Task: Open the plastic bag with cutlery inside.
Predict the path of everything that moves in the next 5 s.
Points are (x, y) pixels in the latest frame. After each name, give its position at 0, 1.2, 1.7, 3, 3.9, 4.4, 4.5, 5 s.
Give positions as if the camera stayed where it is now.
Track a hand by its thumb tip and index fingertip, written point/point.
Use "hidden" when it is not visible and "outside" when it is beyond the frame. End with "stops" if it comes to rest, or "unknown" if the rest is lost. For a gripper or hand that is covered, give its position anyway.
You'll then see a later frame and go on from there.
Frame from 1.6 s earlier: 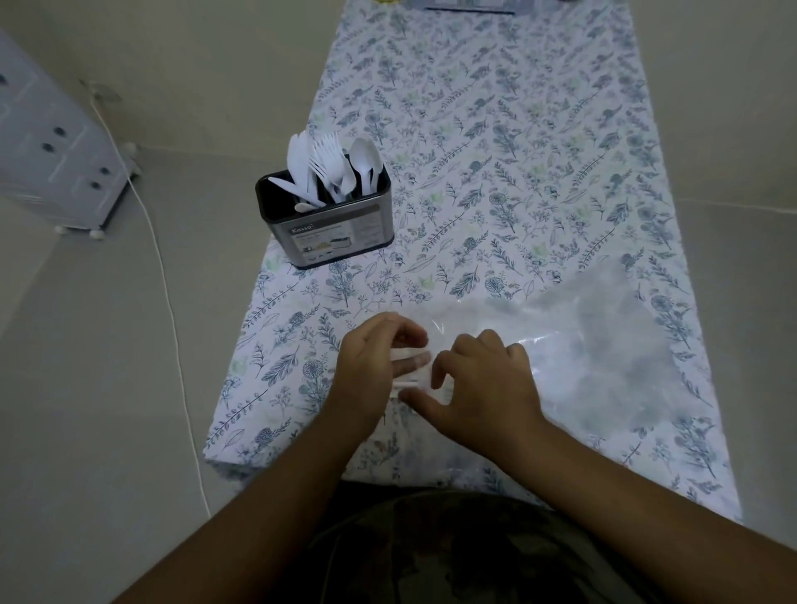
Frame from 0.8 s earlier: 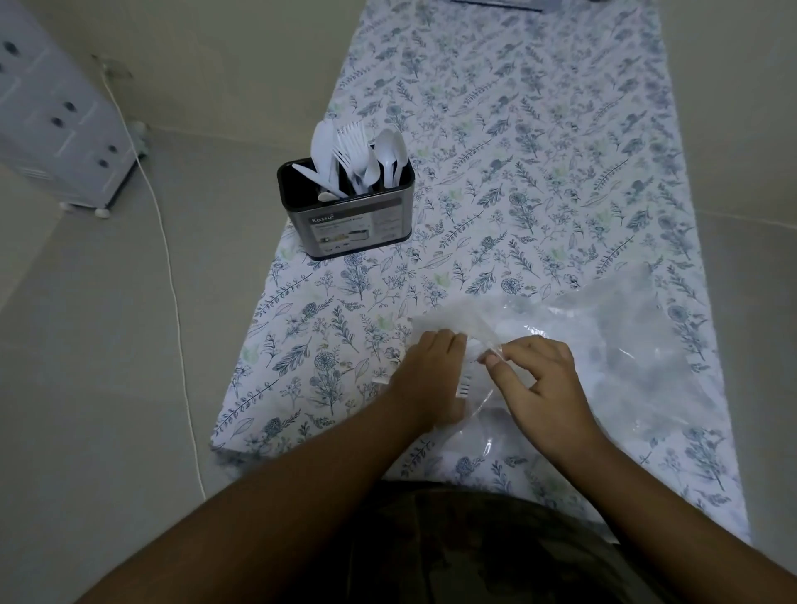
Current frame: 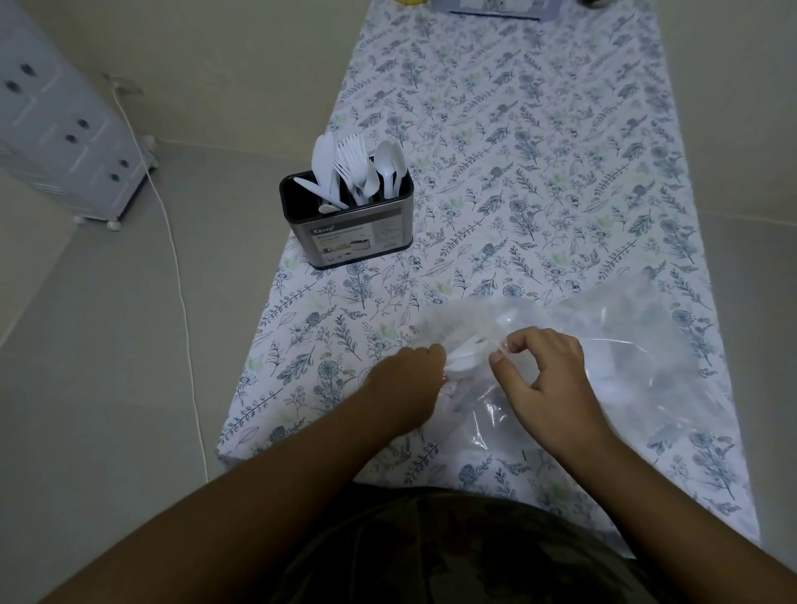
pile of white plastic cutlery: (461, 357) (398, 299) (395, 310) stops
left hand: (438, 370)/(435, 363) (405, 319)/(373, 307) (428, 375)/(421, 359) (392, 354)/(377, 362) (420, 333)/(409, 325) (467, 367)/(469, 341) (460, 368)/(458, 345) (461, 385)/(460, 390)
right hand: (494, 355)/(500, 354) (488, 352)/(486, 326) (482, 356)/(481, 333) (484, 353)/(483, 330) (594, 369)/(589, 322) (624, 365)/(614, 347) (624, 351)/(617, 343) (612, 353)/(589, 341)

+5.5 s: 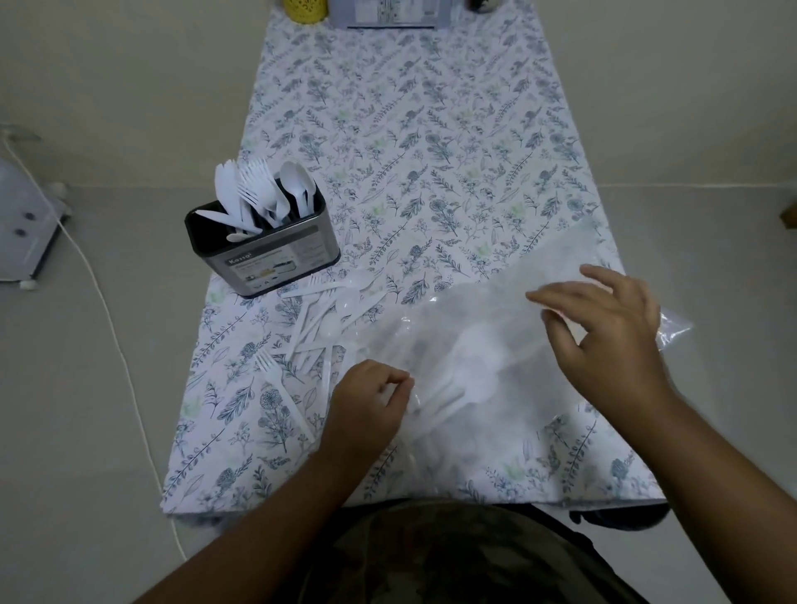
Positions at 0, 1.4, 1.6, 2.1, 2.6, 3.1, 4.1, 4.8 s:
clear plastic bag: (511, 355) (519, 328) (521, 324) (501, 326) (522, 303) (523, 311) (526, 303) (530, 323)
left hand: (406, 381)/(404, 382) (456, 363)/(441, 340) (447, 363)/(441, 342) (438, 377)/(425, 375) (335, 412)/(326, 410) (407, 376)/(399, 355) (314, 420)/(313, 424) (370, 394)/(364, 388)
right hand: (550, 314)/(535, 297) (478, 350)/(472, 364) (488, 343)/(482, 357) (473, 349)/(470, 354) (463, 338)/(453, 311) (479, 334)/(467, 303) (451, 385)/(446, 352) (488, 423)/(471, 385)

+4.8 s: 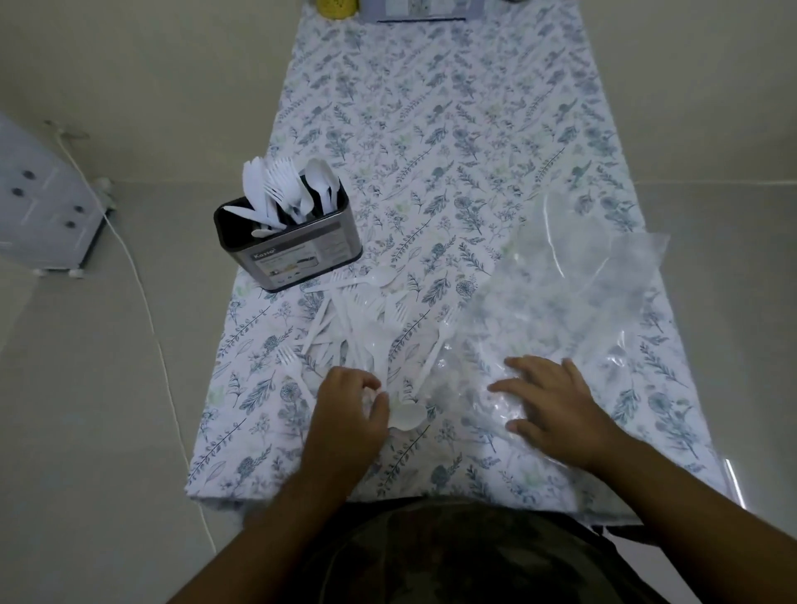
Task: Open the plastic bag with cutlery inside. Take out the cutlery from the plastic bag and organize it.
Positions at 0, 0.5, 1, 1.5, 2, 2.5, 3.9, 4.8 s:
clear plastic bag: (554, 326) (545, 323) (540, 327) (537, 320) stops
left hand: (386, 391)/(380, 385) (472, 413)/(477, 349) (494, 402)/(495, 308) (444, 422)/(445, 408) (393, 412)/(377, 413) (359, 343)/(348, 360) (304, 331)/(292, 333) (332, 329)/(323, 329)
right hand: (506, 427)/(490, 387) (530, 421)/(536, 366) (530, 389)/(556, 320) (513, 427)/(507, 392) (444, 376)/(438, 376) (431, 363)/(421, 359) (401, 375)/(388, 373) (411, 365)/(397, 373)

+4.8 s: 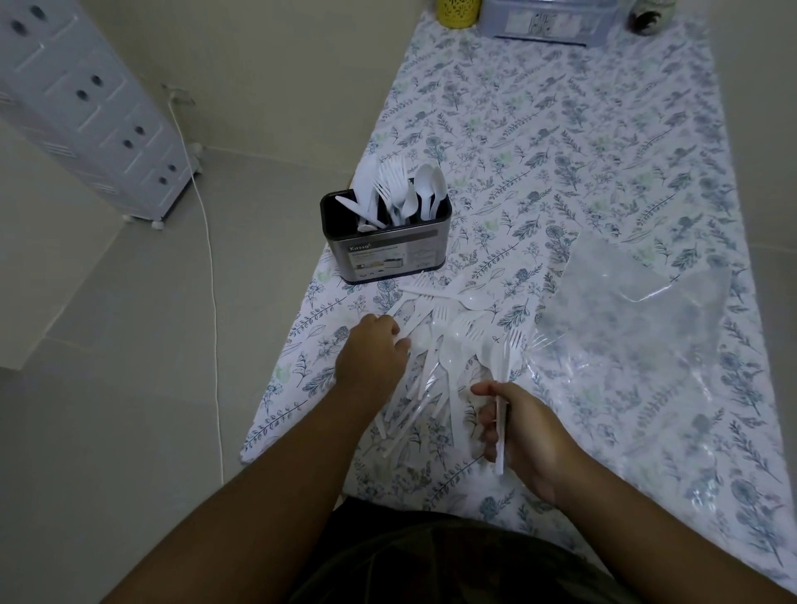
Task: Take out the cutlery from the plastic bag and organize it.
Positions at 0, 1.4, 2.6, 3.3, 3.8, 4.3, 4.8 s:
left hand: (406, 334)/(396, 331) (393, 353)/(387, 359) (407, 340)/(416, 332) (409, 350)/(404, 342) (474, 423)/(480, 411) (422, 383)/(411, 371) (409, 382)/(399, 381)
right hand: (485, 389)/(467, 393) (482, 380)/(468, 393) (495, 392)/(480, 383) (493, 393)/(478, 386) (474, 390)/(467, 389) (501, 423)/(483, 403) (496, 393)/(486, 407)

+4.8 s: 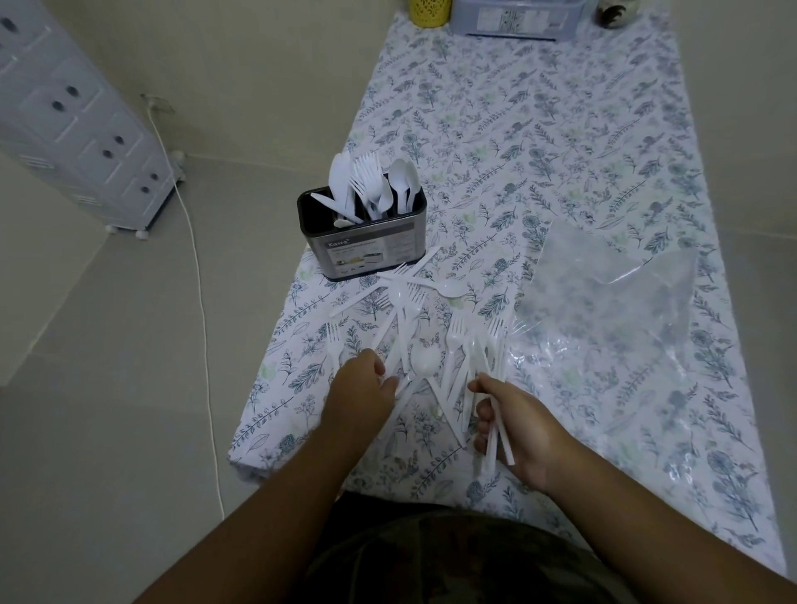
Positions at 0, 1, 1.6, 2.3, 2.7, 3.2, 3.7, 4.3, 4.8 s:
bunch of white plastic knives: (491, 401) (487, 406) (493, 403) (514, 414) (513, 413) (504, 406) (523, 411) (520, 411) (485, 393)
left hand: (393, 374)/(383, 373) (400, 391)/(391, 394) (477, 414)/(474, 411) (447, 378)/(443, 355) (431, 359)/(421, 341) (470, 396)/(469, 387) (477, 377)/(457, 367) (423, 362)/(412, 352) (404, 382)/(380, 352)
right hand: (477, 378)/(467, 392) (466, 393)/(467, 395) (472, 379)/(459, 390) (489, 390)/(487, 395) (486, 393)/(484, 395) (483, 385)/(471, 388) (502, 399)/(499, 398) (501, 388)/(492, 389) (472, 377)/(453, 374)

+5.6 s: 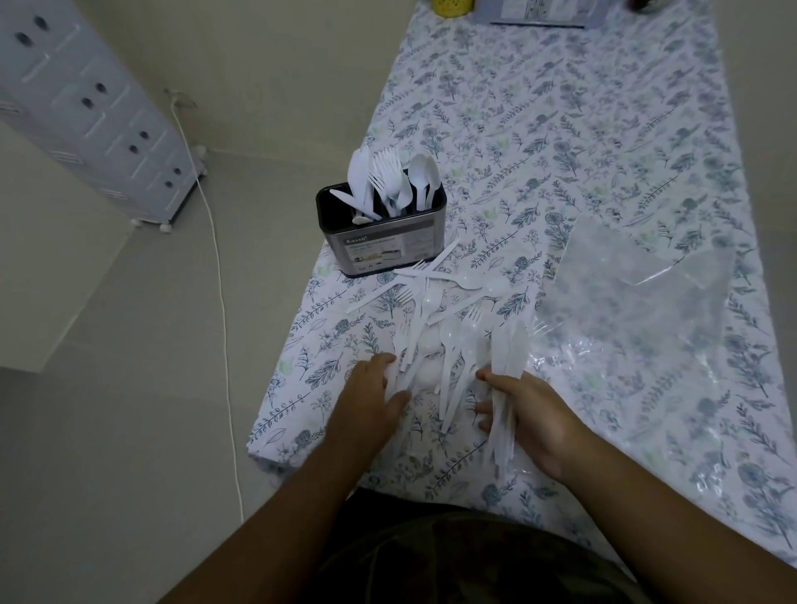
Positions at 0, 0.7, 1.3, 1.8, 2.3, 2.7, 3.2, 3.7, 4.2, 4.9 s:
pile of white plastic cutlery: (436, 339) (455, 337) (451, 343) (451, 343) (451, 343) (460, 333) (442, 343) (442, 343) (456, 340) (452, 343)
bunch of white plastic knives: (506, 396) (525, 401) (522, 401) (518, 396) (535, 394) (548, 400) (540, 396) (517, 404) (518, 406) (508, 400)
left hand: (409, 389)/(393, 355) (446, 372)/(442, 338) (457, 336)/(445, 335) (410, 321)/(405, 326) (413, 361)/(406, 332) (487, 391)/(483, 342) (404, 349)/(407, 327) (427, 426)/(401, 397) (465, 312)/(439, 271) (433, 391)/(430, 350)
right hand: (484, 374)/(475, 373) (504, 376)/(499, 383) (499, 385)/(490, 381) (494, 381)/(485, 378) (514, 372)/(505, 369) (531, 379)/(519, 382) (519, 388)/(511, 378) (494, 391)/(486, 379) (495, 374)/(490, 388) (497, 399)/(481, 374)

